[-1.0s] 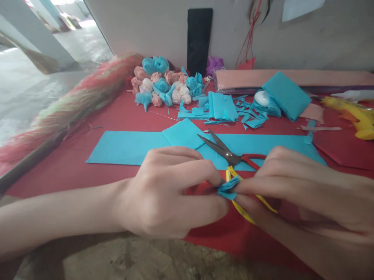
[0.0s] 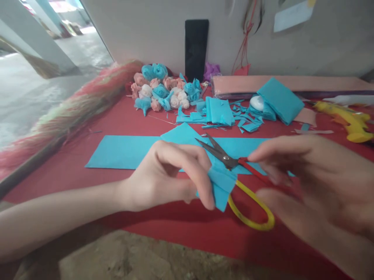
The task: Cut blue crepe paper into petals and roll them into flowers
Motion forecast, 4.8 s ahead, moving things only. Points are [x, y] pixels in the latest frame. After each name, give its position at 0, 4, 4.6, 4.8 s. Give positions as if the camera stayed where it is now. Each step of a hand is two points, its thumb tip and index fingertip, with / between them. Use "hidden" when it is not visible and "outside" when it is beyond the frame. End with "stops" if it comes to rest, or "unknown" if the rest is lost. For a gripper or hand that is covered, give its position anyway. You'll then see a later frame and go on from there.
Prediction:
small folded blue crepe paper stack: [221, 184] [171, 113] [166, 112] [166, 114]
scissors with red and yellow handles: [228, 162] [259, 162] [250, 163] [246, 164]
left hand: [216, 190]/[203, 216] [174, 126]/[166, 129] [167, 123]/[159, 126] [169, 125]/[160, 129]
right hand: [241, 180]/[244, 159] [270, 192]/[235, 168] [254, 193]/[236, 178] [254, 200]/[238, 194]

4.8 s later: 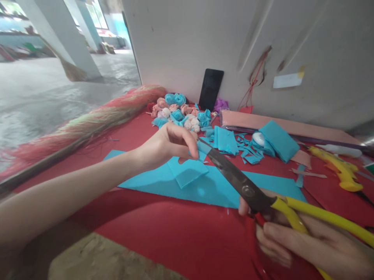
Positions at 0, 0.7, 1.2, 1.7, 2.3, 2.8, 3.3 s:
small folded blue crepe paper stack: [202, 150] [203, 155] [217, 178] [232, 214] [236, 221] [231, 211] [229, 217]
scissors with red and yellow handles: [254, 196] [251, 199] [239, 186] [250, 188] stops
left hand: [203, 157]/[197, 159] [203, 163]/[197, 167] [203, 174]/[212, 203] [227, 210]/[219, 232] [233, 226]/[224, 238] [222, 205]/[228, 232] [218, 205]/[238, 229]
right hand: [260, 228]/[246, 221] [250, 222]/[232, 218] [251, 195]/[247, 191] [277, 223]/[272, 226] [258, 226]/[252, 226] [244, 226]/[233, 214] [252, 226]/[236, 224]

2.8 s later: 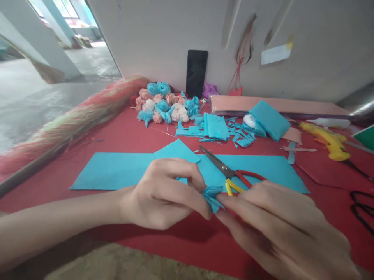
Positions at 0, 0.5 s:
small folded blue crepe paper stack: [213, 198] [209, 205]
right hand: [226, 212]/[215, 201] [234, 211]/[217, 211]

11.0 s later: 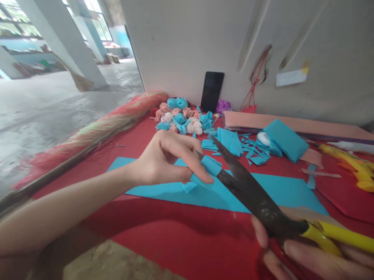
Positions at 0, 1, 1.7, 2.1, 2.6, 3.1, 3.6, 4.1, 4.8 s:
small folded blue crepe paper stack: [209, 168] [215, 177] [241, 229] [241, 229] [243, 231] [243, 232] [244, 232] stops
left hand: [201, 178]/[215, 183] [205, 185]/[221, 204] [227, 216]/[242, 251] [231, 221]/[243, 253] [232, 221]/[242, 252] [229, 220]/[241, 254] [235, 223]/[241, 253] [247, 239]/[243, 258] [246, 236]/[241, 255]

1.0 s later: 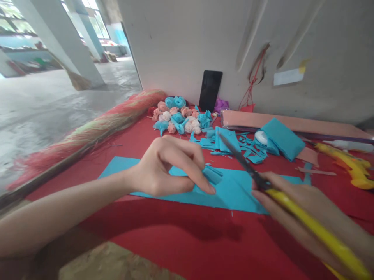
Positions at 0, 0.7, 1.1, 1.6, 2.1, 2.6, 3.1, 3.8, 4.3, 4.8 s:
small folded blue crepe paper stack: [212, 175] [238, 227] [238, 228] [240, 229] [240, 230] [241, 230] [242, 231] stops
left hand: [202, 184]/[217, 203] [224, 214]/[238, 249] [228, 219]/[240, 251] [229, 219]/[239, 250] [226, 218]/[238, 252] [232, 222]/[238, 251] [243, 237]/[240, 256] [242, 234]/[238, 253] [245, 237]/[239, 256] [242, 234]/[238, 256]

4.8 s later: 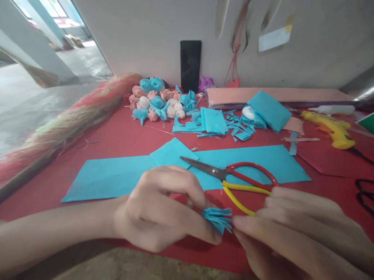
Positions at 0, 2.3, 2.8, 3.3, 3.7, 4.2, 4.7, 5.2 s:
small folded blue crepe paper stack: [217, 219] [218, 225] stops
left hand: [212, 222]/[214, 243] [215, 226]/[209, 250] [214, 227]/[209, 250] [215, 223]/[211, 251] [210, 213]/[210, 250] [209, 215]/[204, 245] [208, 215]/[208, 241] [208, 217]/[205, 240]
right hand: [233, 226]/[243, 225] [243, 228]/[238, 240] [232, 222]/[240, 228] [224, 251]/[223, 246] [247, 245]/[231, 242] [231, 229]/[229, 242] unknown

